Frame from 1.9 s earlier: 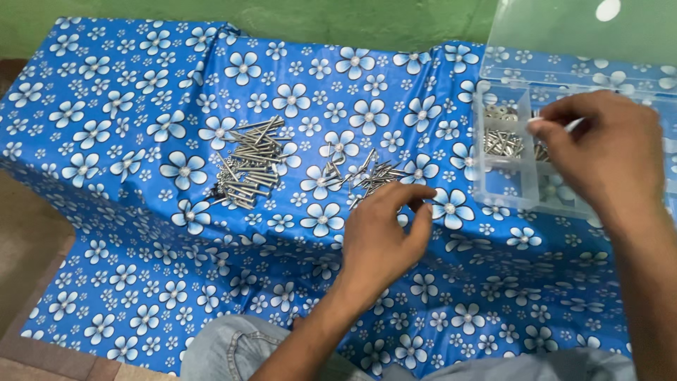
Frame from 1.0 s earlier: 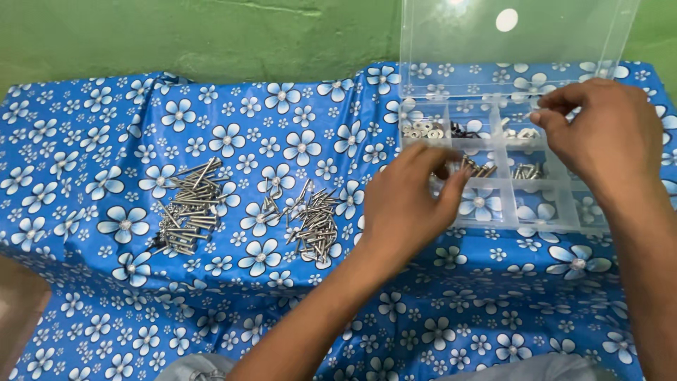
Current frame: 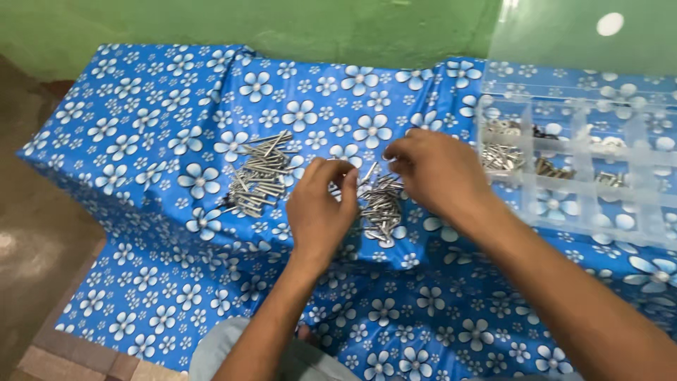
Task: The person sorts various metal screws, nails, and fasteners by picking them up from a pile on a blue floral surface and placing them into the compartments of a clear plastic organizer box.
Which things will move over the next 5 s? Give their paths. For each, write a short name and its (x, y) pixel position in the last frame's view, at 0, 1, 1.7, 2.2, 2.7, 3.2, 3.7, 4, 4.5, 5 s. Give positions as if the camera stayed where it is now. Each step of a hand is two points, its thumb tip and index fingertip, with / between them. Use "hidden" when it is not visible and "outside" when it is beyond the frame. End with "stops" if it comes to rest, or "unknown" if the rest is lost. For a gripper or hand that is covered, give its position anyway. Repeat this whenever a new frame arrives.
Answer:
small white plastic fastener: hidden hidden (286, 174) (399, 148) (562, 114) hidden hidden hidden hidden hidden
left hand: (354, 170)/(350, 171) (266, 168)/(266, 161) (275, 171)/(278, 167) (396, 154)/(393, 153) (557, 122)/(550, 119) (605, 116)/(601, 112) (571, 118)/(562, 115) (449, 146)/(444, 140) (308, 168)/(311, 165) (306, 171)/(308, 167)
right hand: (394, 166)/(390, 158) (296, 189)/(294, 183) (304, 191)/(299, 185) (404, 153)/(409, 147) (568, 122)/(572, 112) (628, 105)/(633, 95) (574, 118)/(575, 109) (483, 136)/(480, 125) (364, 182)/(357, 174) (334, 181)/(329, 180)

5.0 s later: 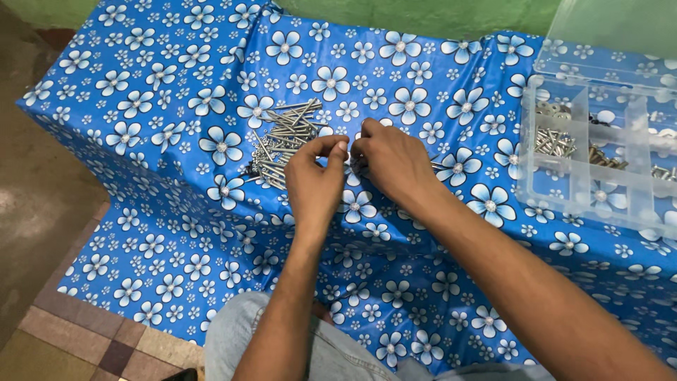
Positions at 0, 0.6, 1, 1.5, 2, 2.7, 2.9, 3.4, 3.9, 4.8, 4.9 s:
short silver screw: hidden hidden hidden (393, 146) (500, 131) (660, 151) hidden hidden hidden hidden hidden
left hand: (341, 144)/(342, 139) (347, 145)/(348, 141) (351, 147)/(350, 141) (390, 143)/(381, 125) (501, 131)/(495, 105) (643, 144)/(675, 105) (621, 142)/(661, 104) (480, 150)/(496, 122) (353, 155)/(350, 149) (356, 156)/(349, 157) (369, 153)/(359, 154)
right hand: (367, 157)/(359, 156) (365, 157)/(365, 152) (362, 159)/(368, 158) (392, 146)/(387, 125) (504, 145)/(505, 118) (669, 144)/(670, 120) outside (616, 138)/(615, 112) (484, 145)/(475, 129) (438, 165)/(429, 153) (439, 167)/(431, 154)

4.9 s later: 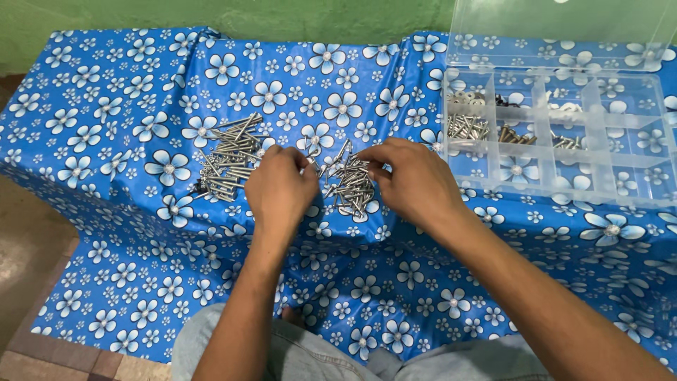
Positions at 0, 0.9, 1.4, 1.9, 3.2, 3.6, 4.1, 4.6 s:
short silver screw: hidden (410, 133) (477, 123) (555, 132) hidden hidden hidden hidden
left hand: (311, 165)/(303, 167) (402, 134)/(395, 111) (475, 116)/(464, 94) (540, 125)/(554, 105) (303, 152)/(307, 142) (308, 159)/(312, 157) (224, 145)/(233, 140) (200, 145)/(210, 139)
right hand: (370, 171)/(363, 160) (414, 141)/(413, 124) (484, 132)/(486, 106) (569, 116)/(572, 94) (365, 173)/(361, 161) (324, 178)/(318, 166) (259, 189)/(253, 174) (262, 194)/(274, 182)

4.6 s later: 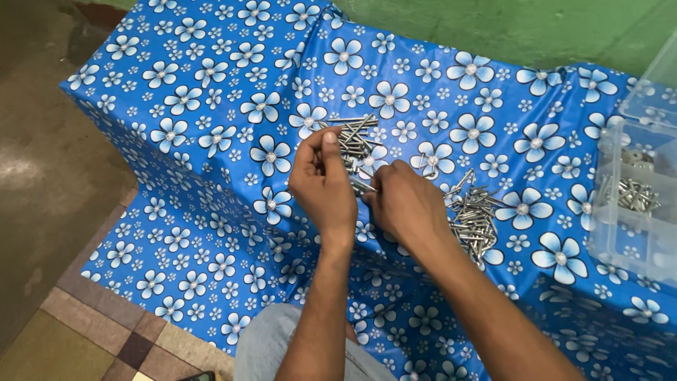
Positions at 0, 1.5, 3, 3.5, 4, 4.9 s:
long silver bolt: (363, 186) (607, 231) hidden hidden (659, 243) (659, 243)
left hand: (328, 136)/(335, 131) (585, 241)/(583, 230) (627, 174)/(637, 160) (523, 190)/(530, 178) (422, 170)/(424, 161) (345, 146)/(350, 130)
right hand: (366, 198)/(380, 188) (609, 233)/(619, 206) (617, 196)/(616, 181) (627, 181)/(623, 165) (450, 185)/(447, 172) (363, 184)/(368, 178)

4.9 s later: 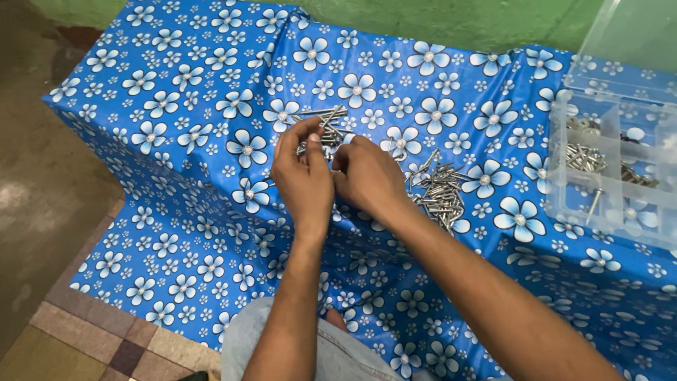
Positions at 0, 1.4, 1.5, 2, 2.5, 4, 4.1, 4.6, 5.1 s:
long silver bolt: (334, 171) (581, 177) (575, 180) (577, 187) (579, 195) stops
long silver bolt: hidden hidden hidden hidden hidden (422, 166) (450, 179) (581, 169) (560, 190)
left hand: (312, 136)/(316, 121) (581, 184)/(587, 161) (582, 183)/(588, 164) (509, 182)/(517, 170) (394, 159)/(395, 148) (406, 161)/(414, 153) (431, 169)/(437, 160) (584, 182)/(579, 167) (520, 179)/(514, 174)
right hand: (336, 174)/(340, 168) (595, 155)/(600, 147) (587, 156)/(591, 150) (589, 150)/(589, 146) (428, 168)/(428, 162) (423, 158)/(423, 137) (448, 159)/(451, 136) (592, 155)/(597, 141) (600, 155)/(599, 146)

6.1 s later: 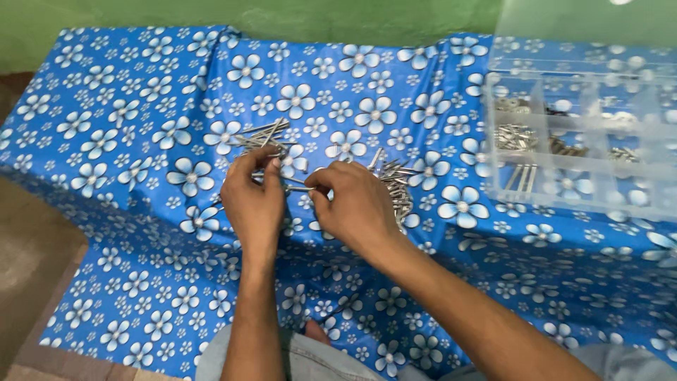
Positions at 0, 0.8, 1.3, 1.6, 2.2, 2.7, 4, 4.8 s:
long silver bolt: (294, 181) (299, 180) (370, 174) (413, 171) (530, 161) (518, 173) hidden hidden
left hand: (274, 162)/(271, 149) (286, 155)/(286, 146) (399, 179)/(398, 169) (432, 181)/(429, 171) (531, 165)/(525, 145) (500, 166)/(493, 151) (342, 143)/(334, 136) (295, 165)/(297, 160)
right hand: (310, 194)/(309, 186) (308, 185)/(316, 182) (406, 160)/(410, 149) (444, 162)/(449, 145) (533, 141)/(534, 131) (527, 147)/(526, 139) (367, 178)/(367, 171) (326, 206)/(325, 195)

